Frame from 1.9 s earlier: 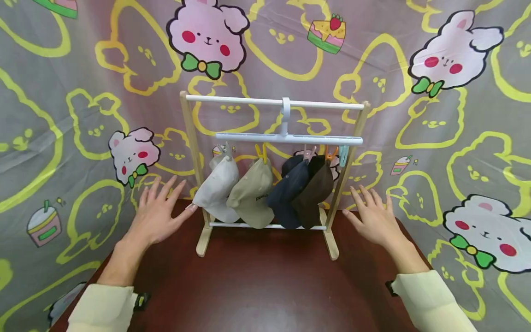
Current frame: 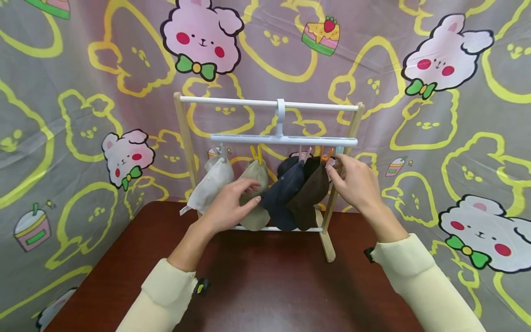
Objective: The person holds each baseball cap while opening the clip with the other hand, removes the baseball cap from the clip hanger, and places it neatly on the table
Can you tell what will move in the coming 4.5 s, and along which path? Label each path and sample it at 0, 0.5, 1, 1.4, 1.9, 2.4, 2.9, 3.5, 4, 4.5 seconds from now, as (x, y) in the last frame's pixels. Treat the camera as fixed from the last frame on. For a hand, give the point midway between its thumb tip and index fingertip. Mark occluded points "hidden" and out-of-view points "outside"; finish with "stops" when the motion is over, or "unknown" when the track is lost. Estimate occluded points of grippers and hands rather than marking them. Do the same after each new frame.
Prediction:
dark brown baseball cap: (310, 194) (310, 194) (310, 194) (307, 191) (304, 193) (301, 196) (300, 202) (296, 220) (301, 227) (308, 233)
left hand: (261, 193) (282, 189) (295, 190) (301, 190) (297, 188) (293, 188) (292, 191) (292, 195) (297, 204) (301, 213)
right hand: (330, 162) (327, 162) (322, 158) (318, 159) (318, 159) (315, 160) (315, 162) (313, 162) (317, 160) (321, 158)

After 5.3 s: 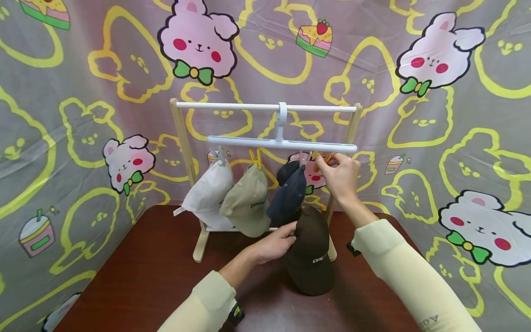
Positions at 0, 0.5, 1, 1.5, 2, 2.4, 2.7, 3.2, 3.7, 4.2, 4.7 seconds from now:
dark brown baseball cap: (310, 250) (317, 264) (318, 275) (320, 285) stops
left hand: (306, 234) (314, 241) (297, 254) (278, 228) (280, 205) (283, 201) (285, 203) (285, 207) (285, 207) (280, 194) (271, 191)
right hand: (320, 159) (320, 160) (325, 158) (327, 156) (329, 160) (322, 160) (314, 154) (309, 157) stops

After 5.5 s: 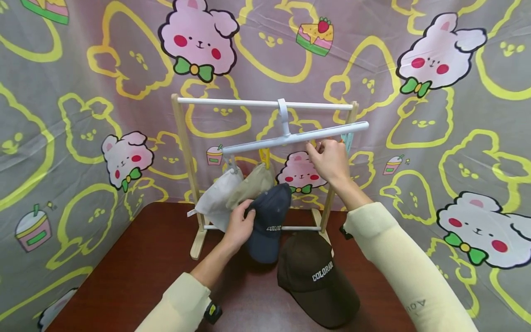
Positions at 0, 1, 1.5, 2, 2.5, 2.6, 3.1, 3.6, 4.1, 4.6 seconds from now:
navy blue baseball cap: (268, 222) (257, 245) (254, 261) (257, 275) stops
khaki baseball cap: (251, 185) (251, 185) (251, 185) (251, 185) (251, 185) (251, 185) (251, 185) (250, 201) (257, 200) (266, 200)
left hand: (258, 207) (244, 255) (233, 278) (225, 300) (222, 255) (223, 249) (232, 211) (234, 202) (251, 202) (263, 206)
right hand: (311, 151) (310, 151) (311, 152) (310, 152) (309, 156) (309, 157) (306, 166) (293, 165) (280, 159) (274, 161)

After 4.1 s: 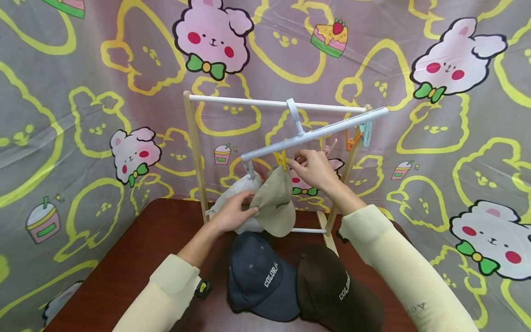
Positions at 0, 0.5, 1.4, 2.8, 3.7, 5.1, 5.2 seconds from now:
khaki baseball cap: (274, 201) (281, 200) (282, 200) (302, 227) (287, 234) stops
white baseball cap: (235, 193) (235, 193) (235, 193) (235, 193) (248, 205) (241, 192) (242, 191)
left hand: (258, 202) (271, 207) (271, 206) (282, 222) (237, 200) (250, 195) (250, 193)
right hand: (290, 160) (283, 162) (288, 159) (298, 163) (292, 179) (257, 174) (255, 174)

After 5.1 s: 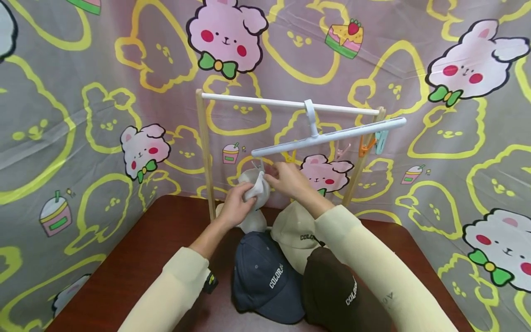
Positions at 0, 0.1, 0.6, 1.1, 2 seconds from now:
white baseball cap: (253, 195) (254, 195) (257, 193) (258, 199) (232, 215)
light blue clip hanger: (317, 139) (316, 140) (328, 143) (331, 142) (337, 145)
left hand: (258, 194) (258, 192) (264, 195) (257, 188) (225, 192)

